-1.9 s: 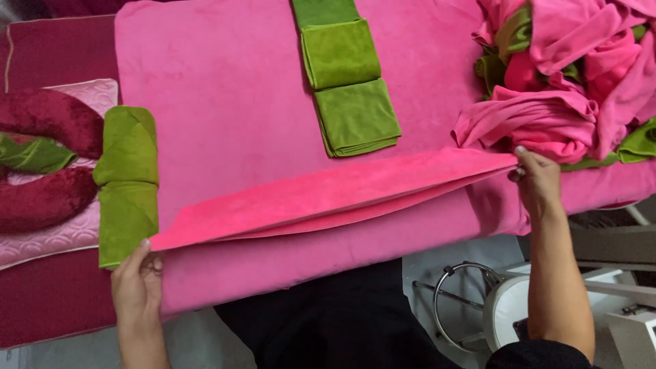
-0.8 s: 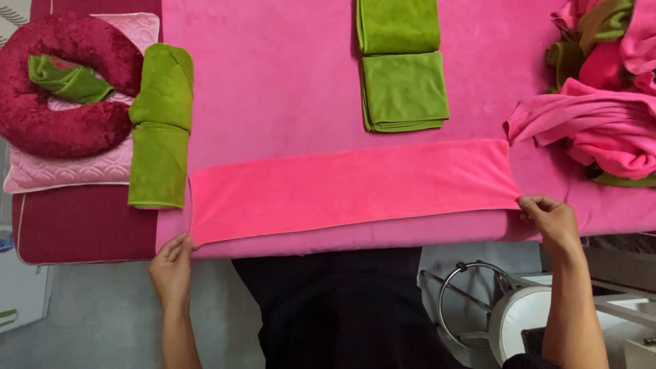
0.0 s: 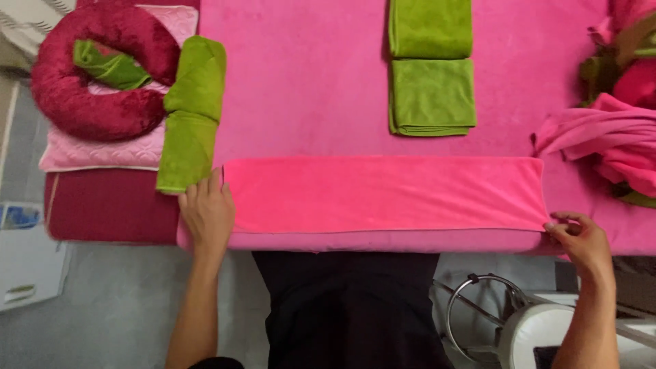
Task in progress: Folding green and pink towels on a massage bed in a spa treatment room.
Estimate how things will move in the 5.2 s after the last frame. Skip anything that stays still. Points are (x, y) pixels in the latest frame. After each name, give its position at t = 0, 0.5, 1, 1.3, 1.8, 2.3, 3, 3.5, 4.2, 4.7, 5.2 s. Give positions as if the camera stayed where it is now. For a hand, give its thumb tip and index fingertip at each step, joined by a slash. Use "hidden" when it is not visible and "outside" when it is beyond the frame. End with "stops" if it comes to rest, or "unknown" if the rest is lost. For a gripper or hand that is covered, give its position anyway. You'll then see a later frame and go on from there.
bright pink towel: (382, 194) (383, 196) (382, 194) (380, 192) (379, 194) (385, 195) (433, 192) (444, 192) (461, 195) stops
left hand: (226, 186)/(217, 170) (228, 160)/(222, 165) (238, 165)/(233, 150) (354, 202)/(340, 171) (231, 204)/(209, 190) (236, 188)/(227, 181) (450, 224)/(441, 170) (369, 203)/(371, 185) (389, 198)/(379, 185) (401, 186)/(386, 168) (408, 183)/(394, 171)
right hand: (545, 223)/(551, 214) (531, 165)/(537, 170) (542, 163)/(562, 155) (403, 201)/(413, 170) (479, 181)/(505, 159) (289, 212)/(288, 179) (438, 172)/(426, 181) (471, 180)/(465, 183) (542, 180)/(539, 177) (517, 181)/(543, 179) (525, 181)/(529, 180)

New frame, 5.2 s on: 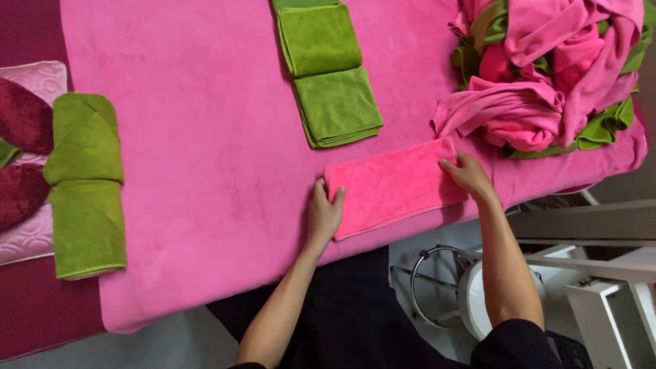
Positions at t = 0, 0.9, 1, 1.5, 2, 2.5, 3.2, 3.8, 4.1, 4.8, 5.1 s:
bright pink towel: (394, 188) (269, 215) (266, 215) (267, 216) (271, 215) (270, 215) (284, 212) (314, 198) (312, 197) (319, 201) (312, 172)
left hand: (343, 190)/(328, 181) (218, 233)/(207, 214) (270, 223)/(254, 199) (219, 223)/(181, 206) (205, 225)/(189, 227) (201, 229)/(191, 229) (240, 217)/(220, 187) (330, 208)/(315, 179) (315, 211)/(295, 181) (302, 195)/(288, 187) (326, 188)/(314, 173)
right hand: (440, 161)/(443, 159) (322, 188)/(326, 160) (296, 205)/(293, 178) (309, 195)/(313, 163) (249, 227)/(244, 193) (277, 249)/(274, 215) (263, 214)/(252, 189) (331, 187)/(334, 171) (336, 182)/(339, 157) (324, 180)/(337, 166) (344, 195)/(332, 177)

